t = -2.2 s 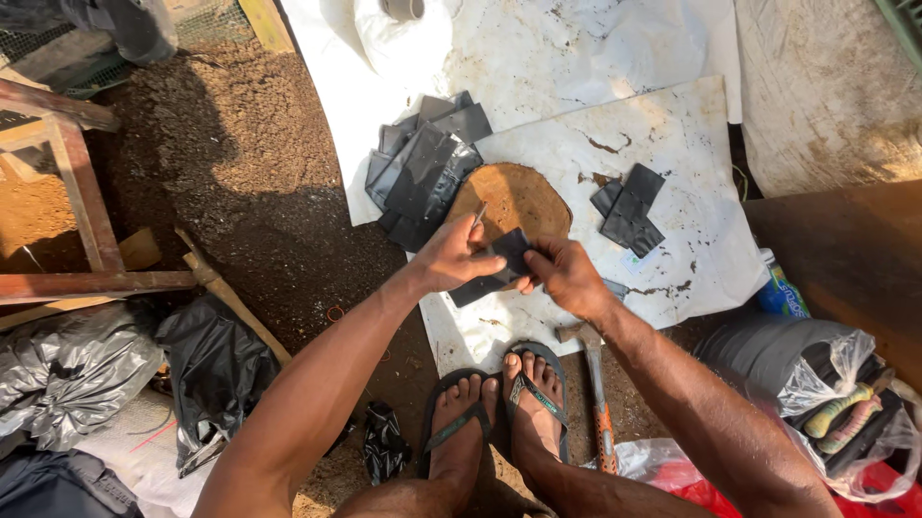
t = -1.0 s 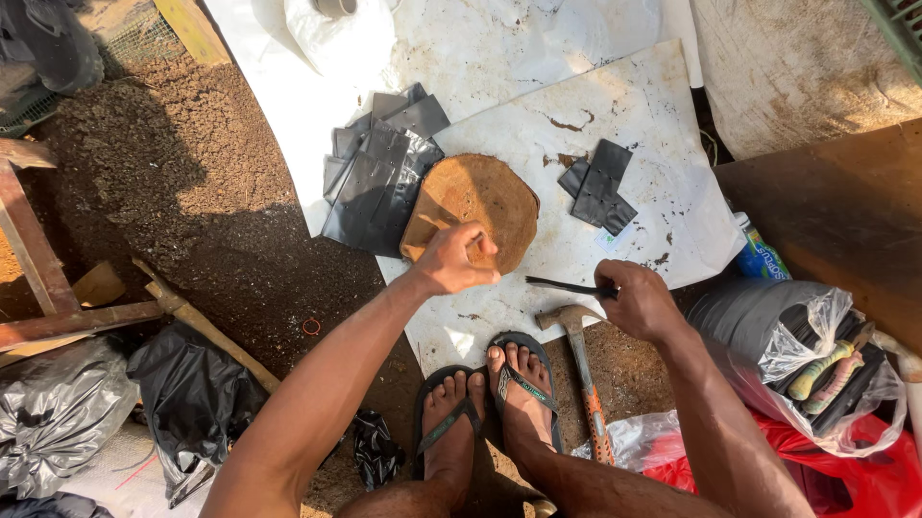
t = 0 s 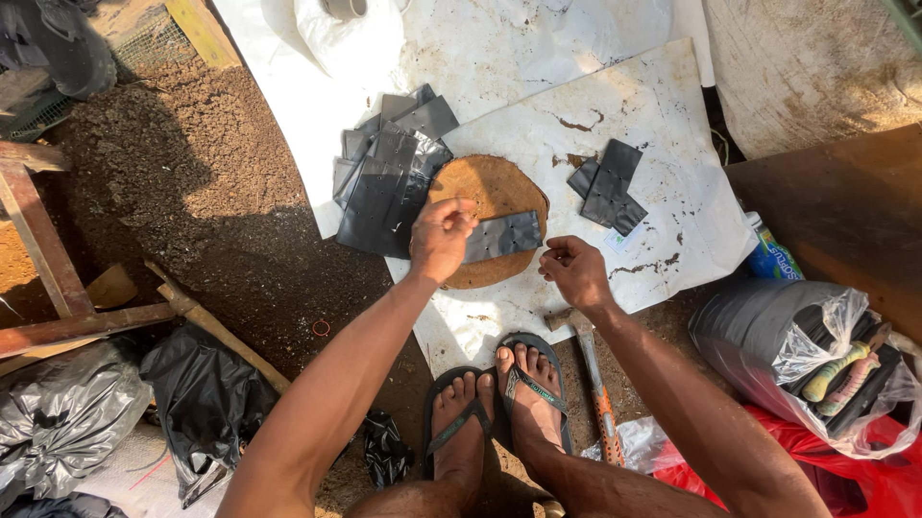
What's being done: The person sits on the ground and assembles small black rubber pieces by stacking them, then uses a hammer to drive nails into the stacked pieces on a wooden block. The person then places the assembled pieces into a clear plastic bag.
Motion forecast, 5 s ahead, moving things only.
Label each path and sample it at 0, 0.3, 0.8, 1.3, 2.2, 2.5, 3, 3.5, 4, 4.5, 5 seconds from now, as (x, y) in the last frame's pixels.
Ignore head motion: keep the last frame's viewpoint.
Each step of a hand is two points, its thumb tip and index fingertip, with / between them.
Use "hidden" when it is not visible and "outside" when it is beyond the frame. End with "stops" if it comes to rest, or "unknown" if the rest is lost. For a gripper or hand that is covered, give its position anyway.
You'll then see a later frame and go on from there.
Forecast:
claw hammer with orange grip: (595, 381) (595, 381) (595, 381) (595, 381) (599, 383) (613, 382) (603, 274) (589, 279) (596, 289) (607, 356) (617, 368)
metal nail: (464, 217) (503, 213) (512, 217) (510, 214) (524, 221) (524, 220) (523, 223) (517, 224) hidden hidden hidden
folded black rectangular piece: (498, 236) (511, 234) (503, 234) (504, 234) (491, 235) (491, 235) (489, 237) (485, 241) (483, 241) (459, 226) (500, 281)
left hand: (467, 213)/(473, 208) (513, 220)/(516, 213) (521, 218)/(522, 214) (516, 222)/(519, 216) (515, 234)/(527, 225) (515, 235)/(525, 226) (516, 239)/(524, 230) (513, 244)/(525, 231) (511, 230)/(515, 225) (452, 187)/(466, 188) (515, 247)/(518, 257)
right hand: (544, 256)/(548, 245) (538, 270)/(546, 244) (533, 273)/(542, 241) (532, 276)/(542, 242) (583, 384)/(603, 373) (590, 371)/(591, 367) (584, 288)/(591, 305) (572, 288)/(582, 293) (583, 290)/(581, 291) (585, 324)/(589, 351) (543, 302)/(557, 267)

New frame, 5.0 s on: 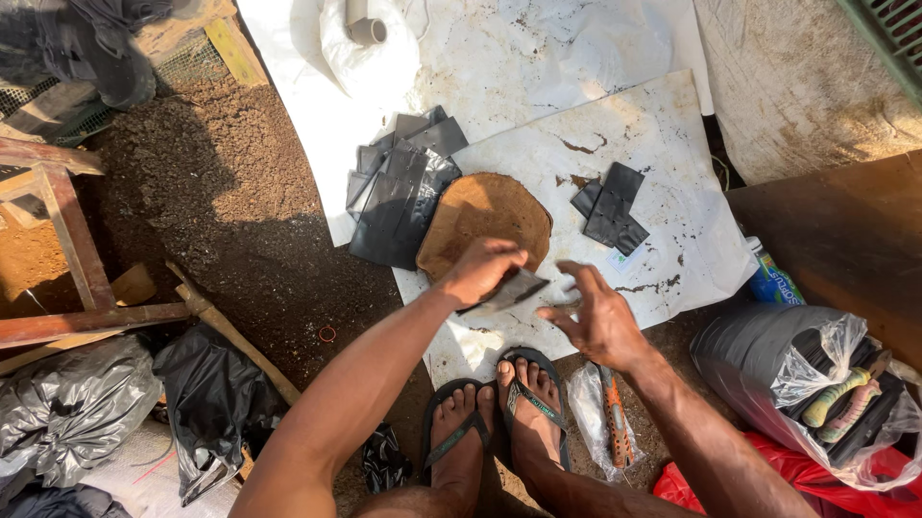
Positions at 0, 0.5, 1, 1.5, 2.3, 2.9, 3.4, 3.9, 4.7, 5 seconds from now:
claw hammer with orange grip: (611, 396) (611, 396) (611, 396) (611, 396) (611, 396) (611, 396) (611, 396) (611, 396) (618, 361) (625, 370)
metal nail: hidden hidden hidden hidden (479, 211) (516, 230) (519, 232) (519, 231) (535, 239) (530, 240)
folded black rectangular piece: (507, 292) (492, 307) (421, 205) (388, 180) stops
folded black rectangular piece: (614, 204) (614, 204) (626, 200) (621, 198) (508, 252) (520, 251) (517, 251) (518, 251) (507, 249) (504, 250)
left hand: (523, 259)/(526, 269) (468, 218)/(472, 221) (418, 196)/(403, 193) (442, 205)/(439, 213) (478, 218)/(485, 212) (527, 238)/(528, 233) (529, 239)/(528, 236) (531, 240)/(529, 235) (534, 248)/(536, 244) (530, 254)/(534, 246)
right hand: (549, 314)/(564, 280) (508, 303)/(513, 292) (605, 207)/(636, 219) (610, 219)/(622, 222) (549, 253)/(555, 233) (547, 271)/(550, 264) (546, 270)/(549, 264) (545, 271)/(548, 265) (601, 338)/(622, 345) (597, 352)/(605, 357)

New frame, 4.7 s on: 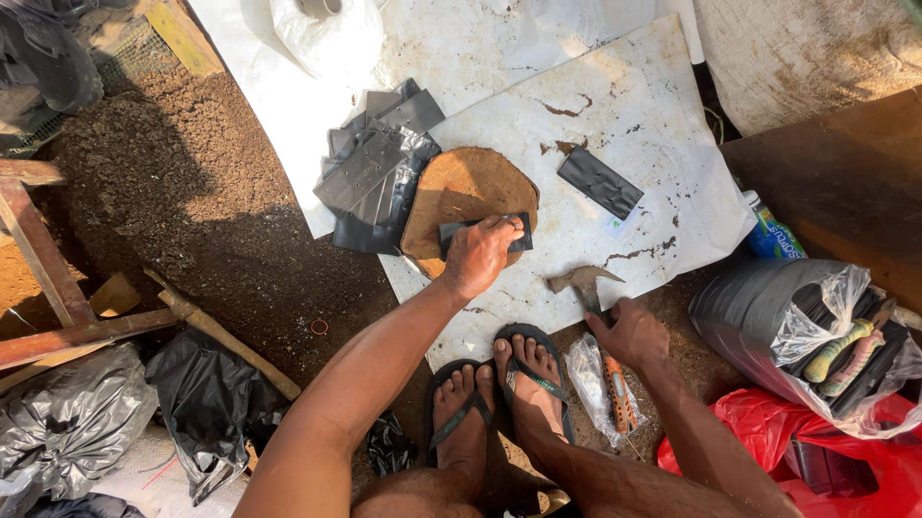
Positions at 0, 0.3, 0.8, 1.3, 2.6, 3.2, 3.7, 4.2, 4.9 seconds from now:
claw hammer with orange grip: (606, 342) (615, 349) (585, 275) (588, 275) (615, 329) (596, 262) (599, 265) (618, 336) (602, 347)
metal nail: (516, 222) (512, 222) (512, 225) (508, 225) (496, 219) (524, 213) (525, 215) hidden hidden
folded black rectangular piece: (486, 236) (482, 237) (484, 241) (482, 241) (496, 234) (491, 231) (496, 235) (493, 217) (492, 263)
left hand: (516, 231)/(517, 227) (512, 237)/(516, 229) (513, 256)/(515, 236) (511, 252)/(516, 232) (501, 219)/(504, 215) (522, 232)/(531, 217) (521, 233)/(529, 223) (481, 173)/(493, 177) (504, 215)/(511, 229)
right hand: (593, 315)/(614, 320) (590, 329)/(598, 332) (578, 286)/(587, 280) (576, 282)/(583, 283) (599, 288)/(594, 308) (580, 263)/(593, 276) (587, 266)/(592, 265) (592, 301)/(601, 320) (493, 270)/(499, 242)

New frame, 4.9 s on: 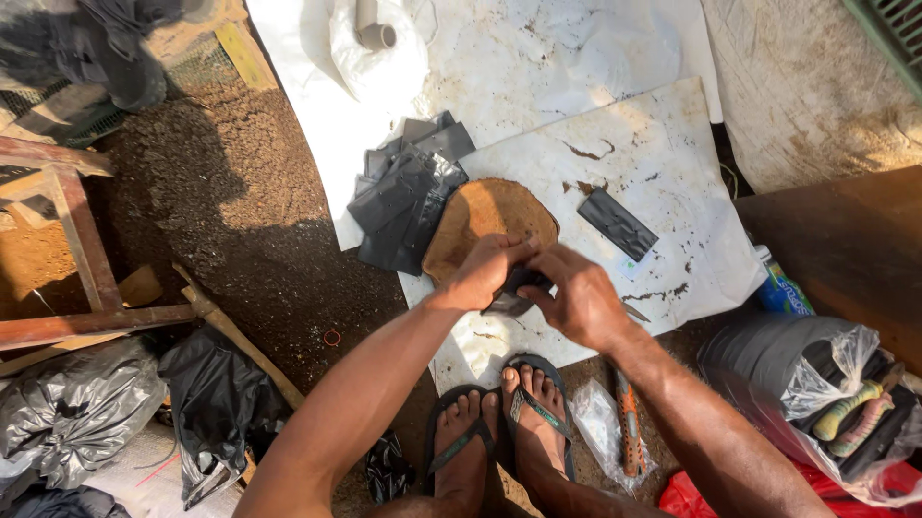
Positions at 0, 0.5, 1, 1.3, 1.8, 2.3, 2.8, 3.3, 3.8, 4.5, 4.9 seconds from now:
claw hammer with orange grip: (627, 403) (627, 403) (627, 403) (627, 403) (627, 403) (627, 403) (627, 403) (627, 403) (627, 403) (629, 367) (643, 356)
metal nail: hidden hidden hidden (467, 222) (472, 224) (476, 226) (481, 228) (513, 230) (517, 237) (529, 249) (530, 249)
folded black rectangular piece: (516, 288) (500, 317) (406, 195) stops
folded black rectangular piece: (618, 224) (618, 224) (623, 212) (627, 218) (602, 221) (501, 266) (508, 258) (516, 255) (510, 256) (498, 255) (496, 258)
left hand: (532, 243)/(537, 257) (429, 179)/(443, 185) (485, 205)/(490, 208) (483, 230)/(480, 225) (509, 230)/(483, 215) (476, 264)/(448, 259) (488, 231)/(490, 223) (522, 241)/(525, 235) (522, 245)/(525, 239) (525, 259)/(530, 250) (526, 260)/(532, 250)
right hand: (521, 293)/(529, 267) (519, 299)/(525, 293) (620, 219)/(640, 195) (632, 247)/(655, 220) (614, 238)/(623, 230) (538, 267)/(541, 256) (545, 285)/(556, 271) (544, 298)/(552, 292) (549, 306)/(558, 301) (604, 350)/(631, 344) (614, 336)/(624, 334)

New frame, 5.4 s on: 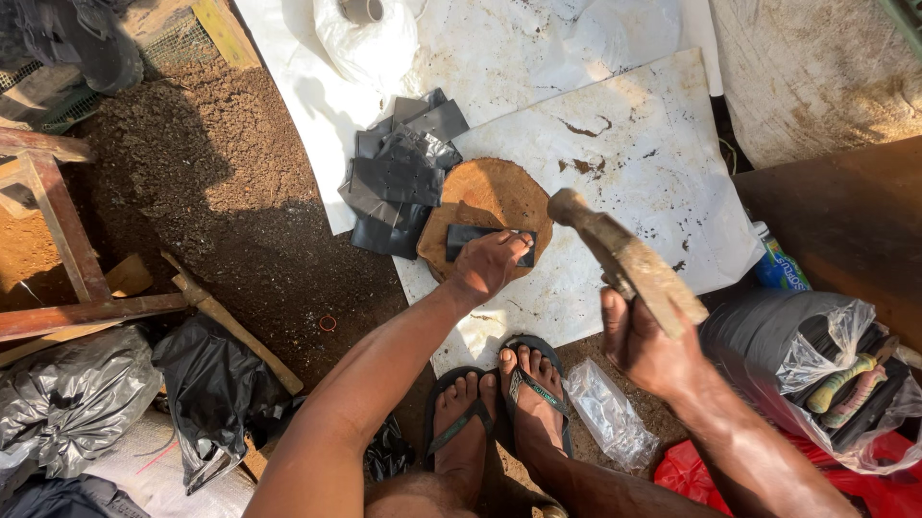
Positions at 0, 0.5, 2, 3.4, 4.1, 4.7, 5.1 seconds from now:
claw hammer with orange grip: (634, 288) (626, 292) (617, 298) stops
folded black rectangular piece: (490, 246) (489, 246) (507, 333) hidden hidden hidden hidden
clear labelled packet of black pieces: hidden hidden hidden (845, 476) (845, 476) (832, 446) (823, 425)
left hand: (516, 255)/(528, 236) (520, 251)/(528, 237) (478, 247)/(476, 236) (517, 292)/(513, 289) (555, 288)/(556, 275) (659, 279)/(675, 276) (658, 293)/(657, 280)
right hand: (609, 284)/(595, 288) (609, 308)/(611, 292) (512, 329)/(519, 339) (698, 274)/(697, 264) (761, 385)/(759, 388) (824, 458)/(869, 460) (822, 444)/(852, 442)

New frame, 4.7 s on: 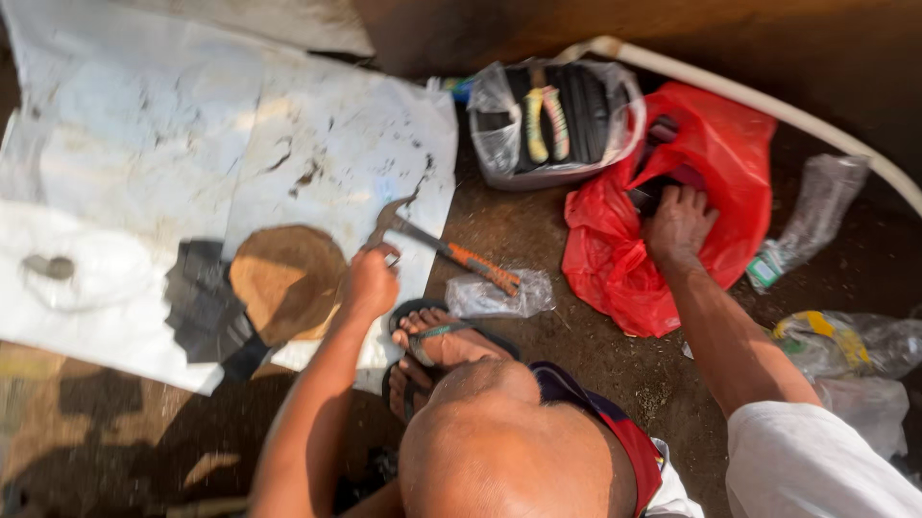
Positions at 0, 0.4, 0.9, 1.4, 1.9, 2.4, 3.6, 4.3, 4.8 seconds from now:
clear labelled packet of black pieces: (648, 206) (628, 201) (657, 223) (524, 268) (171, 487) outside outside outside outside
left hand: (389, 269)/(395, 256) (409, 271)/(399, 265) (387, 286)/(377, 284) (401, 320)/(389, 275) outside/(115, 462) outside outside outside outside
right hand: (649, 222)/(668, 193) (633, 218)/(647, 195) (669, 243)/(685, 227) (560, 278)/(552, 256) (309, 472)/(276, 433) outside outside outside outside

